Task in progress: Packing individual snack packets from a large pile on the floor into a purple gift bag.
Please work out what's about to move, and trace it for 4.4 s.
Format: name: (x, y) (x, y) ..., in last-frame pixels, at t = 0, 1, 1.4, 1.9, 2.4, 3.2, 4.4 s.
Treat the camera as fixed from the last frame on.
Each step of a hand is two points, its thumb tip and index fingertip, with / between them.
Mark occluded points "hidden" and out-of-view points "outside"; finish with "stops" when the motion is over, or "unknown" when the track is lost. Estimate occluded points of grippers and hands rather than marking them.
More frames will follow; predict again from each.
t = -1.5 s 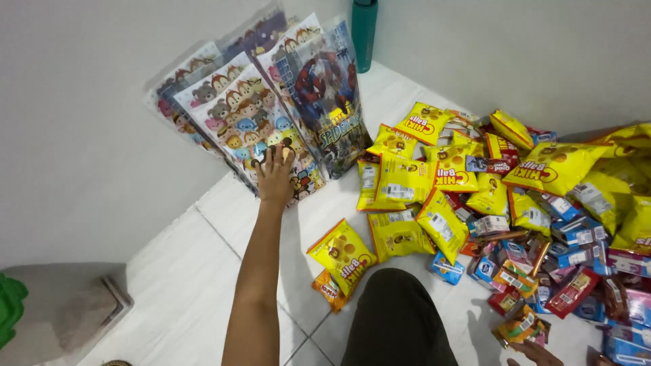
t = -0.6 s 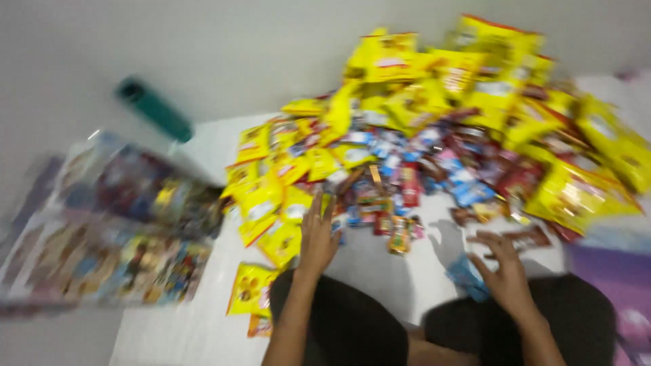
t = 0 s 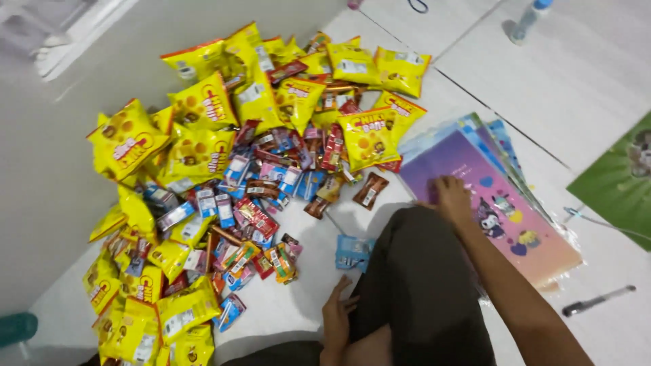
purple cartoon gift bag: (488, 208) (469, 210) (240, 234) (254, 266) (264, 258) (254, 273) (244, 266)
left hand: (339, 293)/(347, 279) (329, 301)/(336, 282) (254, 305)/(263, 291) (280, 313)/(264, 301) (273, 317)/(256, 308) (272, 324)/(273, 322) (269, 333)/(268, 300)
right hand: (416, 203)/(432, 182) (446, 174)/(457, 162) (285, 255)/(275, 263) (306, 285)/(300, 292) (325, 282)/(327, 280) (325, 279)/(330, 271) (304, 193)/(279, 180)

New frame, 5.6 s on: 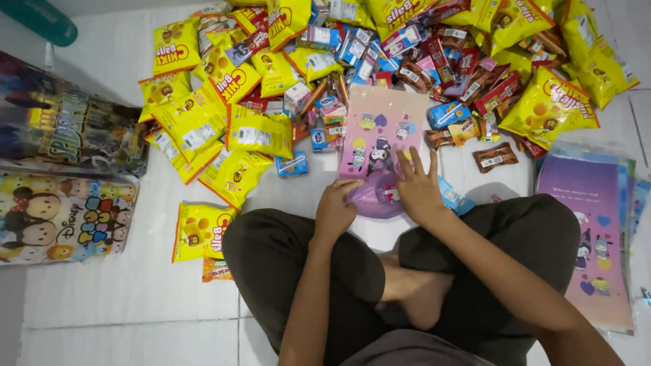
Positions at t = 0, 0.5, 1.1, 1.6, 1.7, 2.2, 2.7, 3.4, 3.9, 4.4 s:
brown chocolate snack packet: (494, 158) (494, 158) (494, 155) (396, 195) (375, 200) (372, 190) stops
long gold snack stick: (486, 126) (486, 126) (486, 126) (486, 126) (486, 126) (486, 126) (493, 124) (494, 134) (422, 170) (353, 182)
left hand: (349, 206)/(364, 183) (351, 205)/(367, 185) (354, 200)/(371, 182) (349, 199)/(365, 179) (349, 200)/(364, 179) (349, 199)/(364, 178) (353, 195)/(367, 177) (350, 193)/(363, 176) (344, 189)/(354, 173) (343, 190)/(345, 170)
right hand: (404, 192)/(398, 176) (440, 194)/(444, 175) (465, 174)/(475, 161) (400, 197)/(403, 187) (385, 202)/(381, 194) (389, 168)/(386, 168) (478, 152)/(485, 135) (498, 152)/(497, 146) (462, 169)/(472, 156) (362, 178)/(357, 172)

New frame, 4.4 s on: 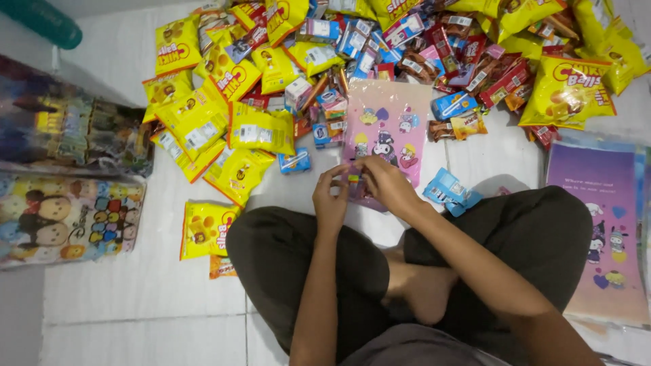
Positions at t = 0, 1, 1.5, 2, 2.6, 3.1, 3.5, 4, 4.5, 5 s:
red wafer packet: (506, 83) (521, 83) (476, 110) (377, 183) stops
left hand: (344, 186)/(345, 166) (347, 183)/(349, 164) (346, 184)/(348, 166) (347, 184)/(346, 168) (345, 176)/(345, 165) (332, 163)/(335, 160) (327, 158)/(333, 156) (324, 152)/(331, 152) stops
right hand: (363, 174)/(357, 168) (508, 100)/(509, 92) (503, 105)/(513, 97) (383, 171)/(382, 168) (439, 156)/(429, 151) (432, 198)/(438, 192) (435, 154)/(437, 145) (426, 52)/(431, 41) (428, 64)/(432, 64) (434, 42)/(444, 18)

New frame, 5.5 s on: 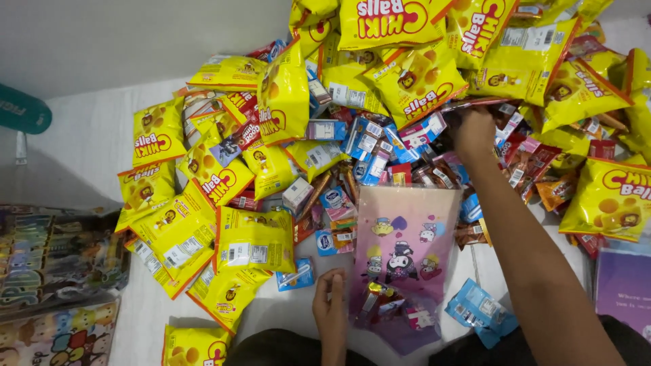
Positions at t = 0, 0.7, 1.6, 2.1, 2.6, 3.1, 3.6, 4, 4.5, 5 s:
purple cartoon gift bag: (402, 260) (402, 260) (402, 260) (402, 260) (401, 259) (401, 245) (396, 248) (394, 253) (396, 242) (394, 246)
small lilac and brown cookie packet: hidden hidden (450, 247) (371, 313) (385, 316) stops
left hand: (336, 276)/(343, 272) (337, 276)/(343, 273) (335, 278)/(338, 272) (324, 293)/(329, 287) (335, 316)/(339, 303) (350, 328)/(349, 330) (349, 332)/(348, 330) (352, 331)/(350, 329) (342, 319)/(341, 318) (346, 322)/(346, 320)
right hand: (463, 127)/(461, 123) (451, 144)/(452, 140) (441, 255)/(436, 237) (374, 323)/(361, 307) (435, 297)/(430, 287) (436, 307)/(432, 302) (430, 309)/(428, 299) (421, 304)/(423, 302) (441, 290)/(440, 290) (431, 306)/(431, 287)

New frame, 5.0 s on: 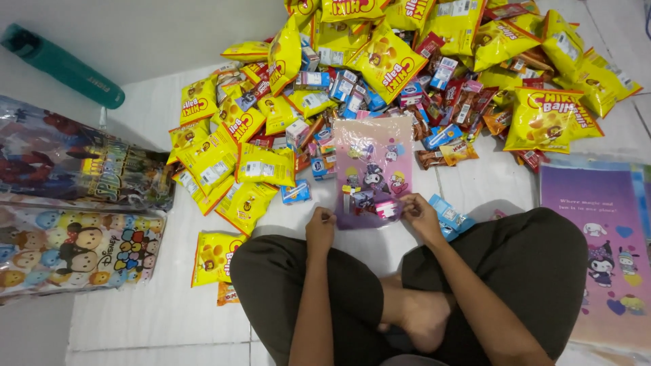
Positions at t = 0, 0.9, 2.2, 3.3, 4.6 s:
purple cartoon gift bag: (373, 171) (370, 172) (385, 182) (370, 147) (348, 127)
left hand: (332, 216)/(332, 216) (316, 191)/(313, 189) (365, 224)/(344, 187) (369, 218)/(364, 193) (358, 205)/(345, 186)
right hand: (403, 213)/(402, 197) (423, 169)/(419, 172) (413, 216)/(419, 175) (390, 233)/(388, 200) (392, 209)/(380, 203)

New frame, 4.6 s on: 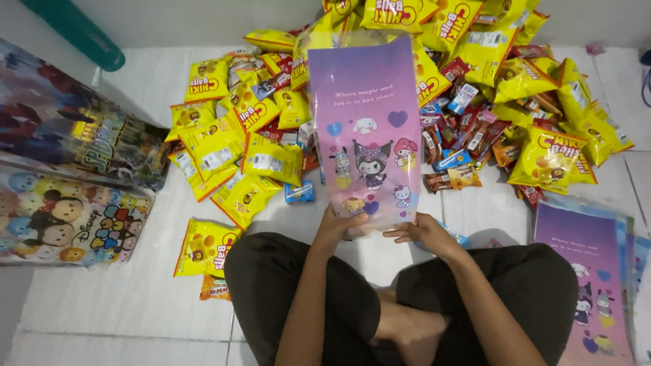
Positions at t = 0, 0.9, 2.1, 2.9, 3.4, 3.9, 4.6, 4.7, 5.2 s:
purple cartoon gift bag: (366, 137) (362, 131) (373, 184) (370, 180) (373, 177) (372, 184) (376, 185) (372, 183) (374, 161)
left hand: (368, 217)/(355, 196) (361, 217)/(351, 204) (362, 244)/(342, 229) (366, 246)/(345, 230) (365, 243)/(344, 226) (366, 232)/(346, 221) (363, 222)/(356, 222) (356, 220)/(354, 220) (359, 207)/(362, 205)
right hand: (399, 225)/(387, 217) (395, 213)/(390, 199) (409, 237)/(411, 231) (375, 237)/(400, 209) (381, 224)/(419, 193) (390, 234)/(429, 216) (384, 232)/(412, 227) (386, 233)/(404, 225) (401, 236)/(410, 203)

